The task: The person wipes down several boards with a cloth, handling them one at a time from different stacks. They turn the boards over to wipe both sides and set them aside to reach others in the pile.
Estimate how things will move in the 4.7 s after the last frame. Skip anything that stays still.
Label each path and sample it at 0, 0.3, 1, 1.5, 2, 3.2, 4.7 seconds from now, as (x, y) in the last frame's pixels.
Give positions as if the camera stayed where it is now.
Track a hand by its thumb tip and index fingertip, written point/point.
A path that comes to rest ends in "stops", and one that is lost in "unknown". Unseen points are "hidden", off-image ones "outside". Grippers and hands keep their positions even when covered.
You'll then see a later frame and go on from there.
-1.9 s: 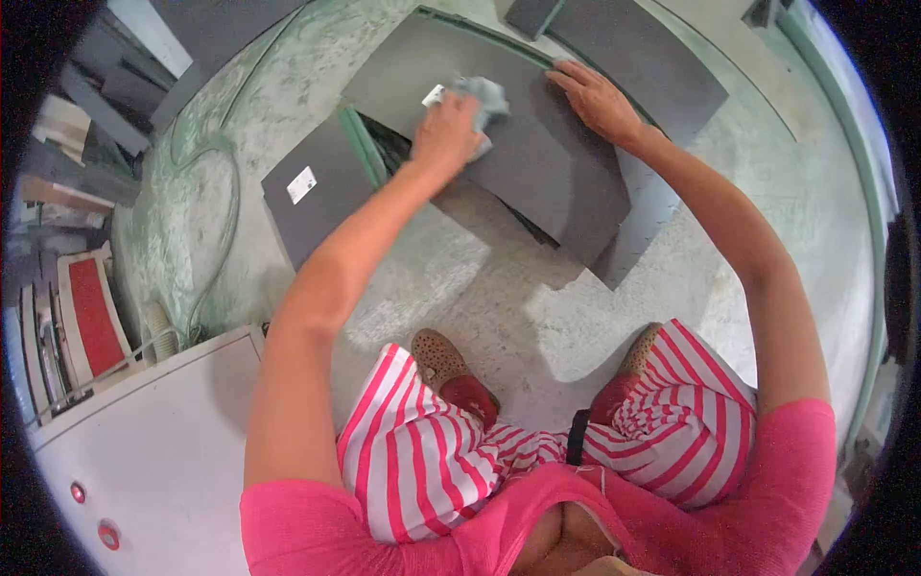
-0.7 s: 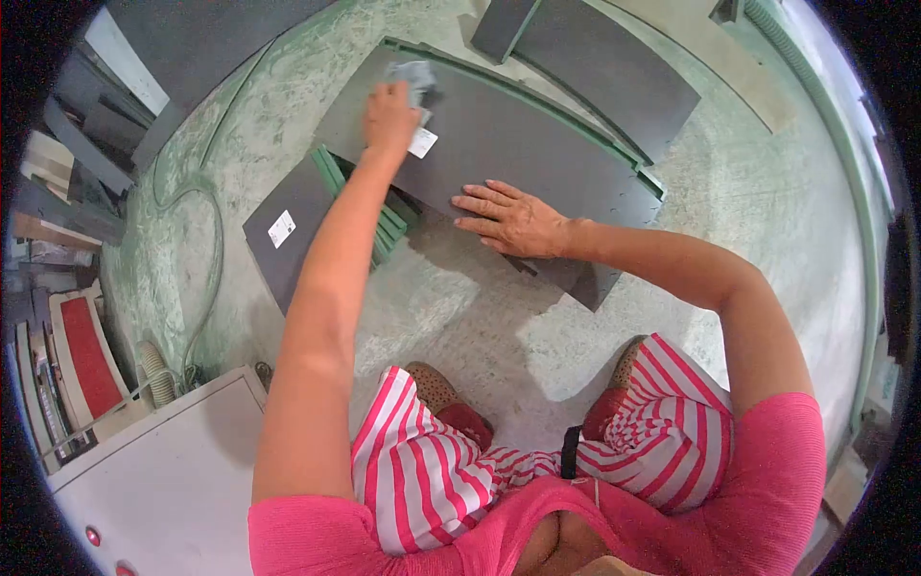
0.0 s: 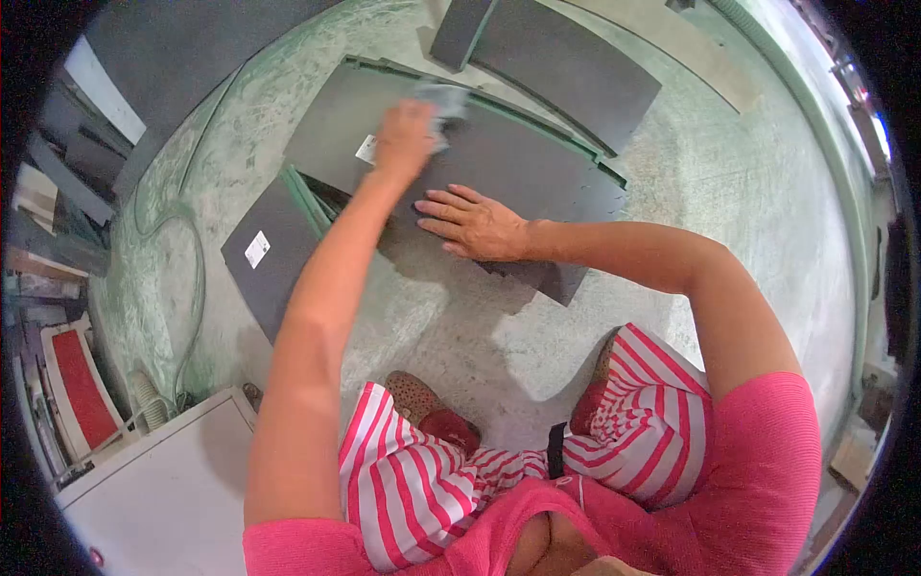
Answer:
light blue-grey cloth: (439, 108) (430, 123) (457, 155) (450, 164) (468, 121) (503, 187) (417, 195)
left hand: (429, 138)/(431, 109) (430, 152)/(422, 123) (456, 137)/(457, 138) (438, 142)/(452, 147) (412, 142)/(419, 147) (393, 173)/(380, 145) (368, 194)/(353, 164)
right hand: (445, 248)/(422, 222) (447, 247)/(423, 223) (462, 200)/(456, 159) (462, 138)/(463, 122) (486, 149)/(469, 128) (525, 229)/(496, 214) (455, 221)/(418, 217)

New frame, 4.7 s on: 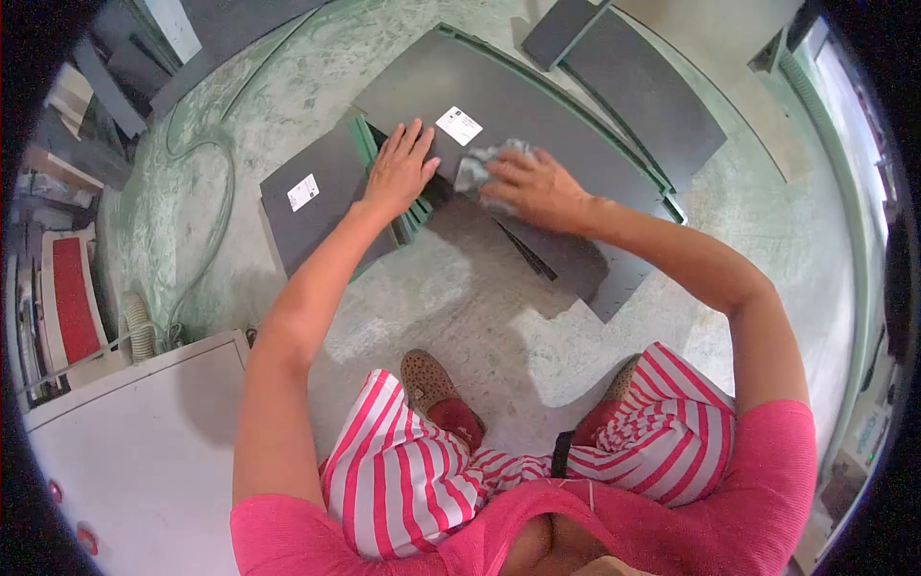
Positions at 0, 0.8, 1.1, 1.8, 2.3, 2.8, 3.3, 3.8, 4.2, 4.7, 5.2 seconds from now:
light blue-grey cloth: (488, 174) (435, 121) (496, 187) (674, 140) (678, 95) (681, 97) (671, 113) (722, 116) (704, 112) (673, 106) (666, 113)
left hand: (433, 161)/(427, 129) (404, 106)/(399, 98) (490, 105)/(465, 77) (505, 128)/(487, 96) (505, 127)/(491, 92) unknown
right hand: (516, 209)/(484, 195) (443, 153)/(420, 138) (516, 217)/(492, 205) (677, 149)/(672, 126) (669, 105)/(666, 91) (674, 107)/(671, 92) (670, 130)/(667, 108) (737, 110)/(723, 104) (712, 110)/(709, 103) (673, 121)/(671, 99) (670, 131)/(666, 110)

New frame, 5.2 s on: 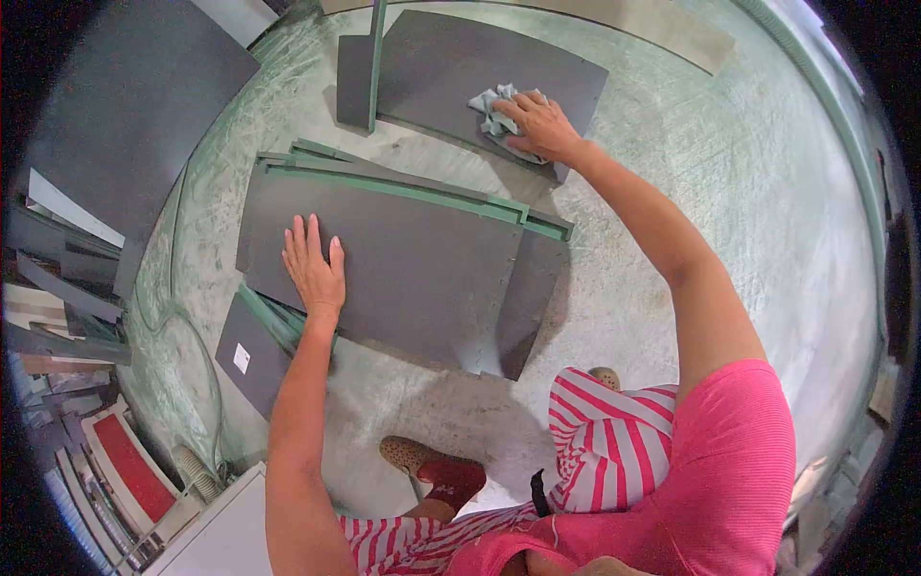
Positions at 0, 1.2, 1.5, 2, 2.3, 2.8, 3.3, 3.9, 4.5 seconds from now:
light blue-grey cloth: (499, 111) (469, 130) (534, 109) (550, 60) (460, 104) (530, 55) (492, 31) (428, 19) (445, 122)
right hand: (514, 128)/(498, 108) (474, 143)/(464, 123) (539, 120)/(541, 95) (550, 69)/(553, 53) (476, 120)/(459, 101) (525, 66)/(527, 43) (482, 47)/(486, 25) (436, 40)/(418, 20) (463, 108)/(434, 96)

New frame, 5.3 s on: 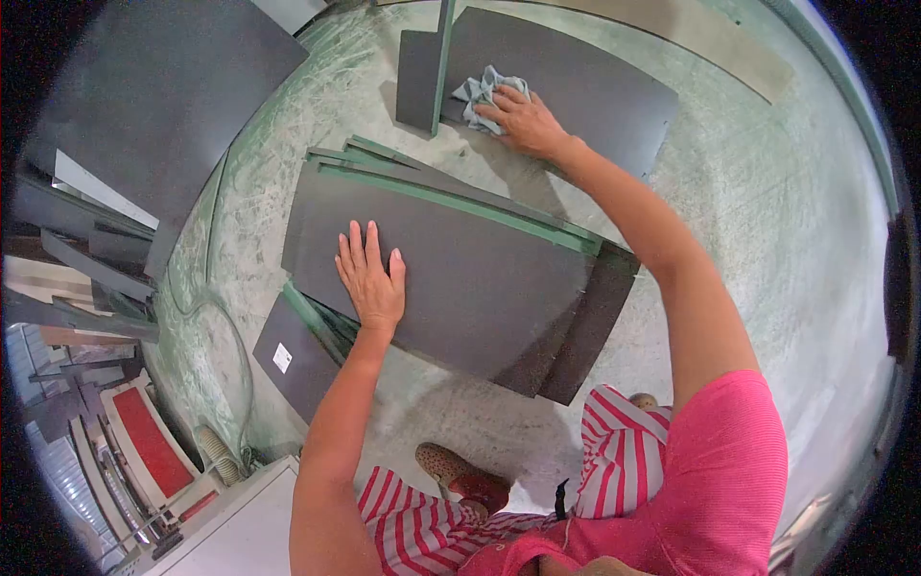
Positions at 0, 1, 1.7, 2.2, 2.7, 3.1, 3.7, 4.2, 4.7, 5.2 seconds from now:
light blue-grey cloth: (486, 98) (613, 81) (466, 80) (563, 116) (623, 91) (556, 53) (464, 93) (593, 136) (452, 321) (427, 303)
right hand: (499, 136)/(478, 107) (598, 104)/(599, 76) (467, 110)/(446, 90) (585, 147)/(560, 124) (606, 112)/(609, 90) (549, 77)/(546, 50) (474, 118)/(451, 102) (604, 153)/(588, 125) (493, 329)/(454, 333) (458, 321)/(434, 318)

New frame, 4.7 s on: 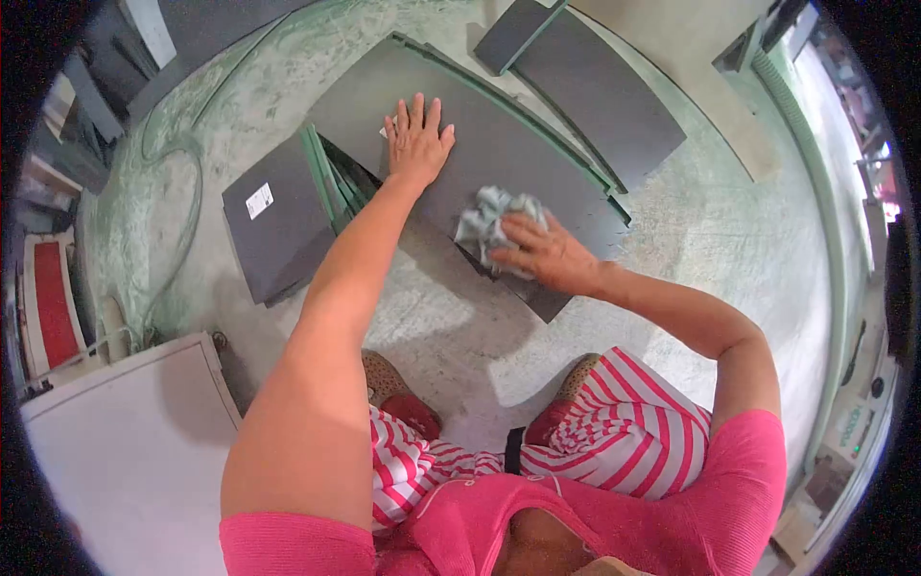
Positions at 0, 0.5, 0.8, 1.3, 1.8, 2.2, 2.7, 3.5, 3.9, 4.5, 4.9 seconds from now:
light blue-grey cloth: (497, 226) (473, 199) (488, 157) (471, 203) (507, 161) (510, 168) (398, 119) (429, 89) (411, 81) (368, 118) (446, 155)
left hand: (450, 128)/(434, 99) (445, 130)/(432, 103) (447, 129)/(439, 108) (447, 128)/(443, 107) (511, 146)/(498, 104) (513, 199)/(524, 154) (409, 133)/(395, 105) (448, 100)/(433, 74) (419, 89)/(400, 71) (376, 128)/(352, 115) (448, 169)/(430, 144)
right hand: (535, 252)/(497, 238) (499, 232)/(475, 217) (511, 193)/(485, 179) (507, 236)/(470, 222) (525, 201)/(503, 162) (547, 198)/(538, 163) (537, 211)/(527, 176) (520, 221)/(513, 181) stops

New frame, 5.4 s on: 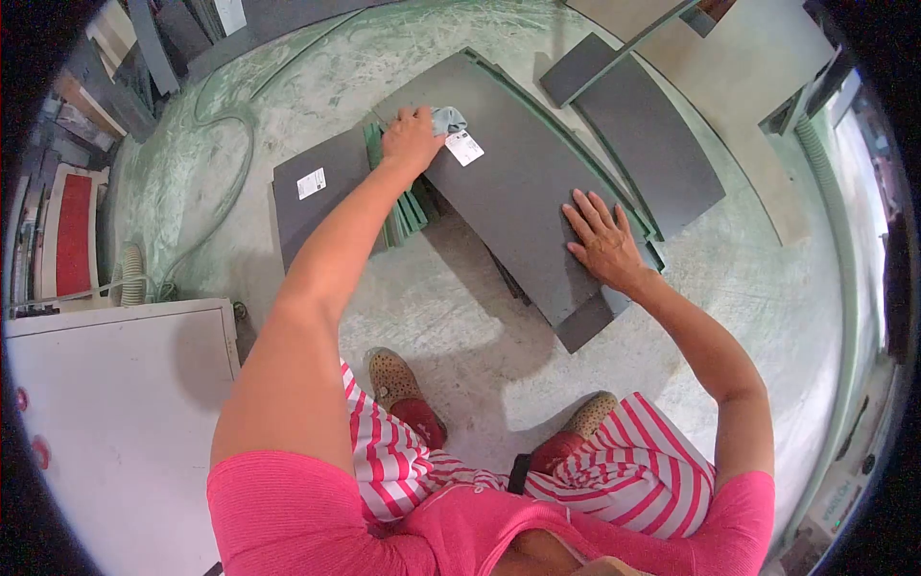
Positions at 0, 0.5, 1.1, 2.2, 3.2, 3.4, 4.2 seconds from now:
light blue-grey cloth: (437, 122) (559, 176) (466, 103) (453, 128) (525, 162) (536, 227) (569, 199)
left hand: (444, 137)/(425, 113) (559, 190)/(558, 159) (471, 116)/(448, 99) (448, 141)/(446, 112) (521, 177)/(519, 142) (530, 237)/(548, 205) (563, 213)/(577, 184)

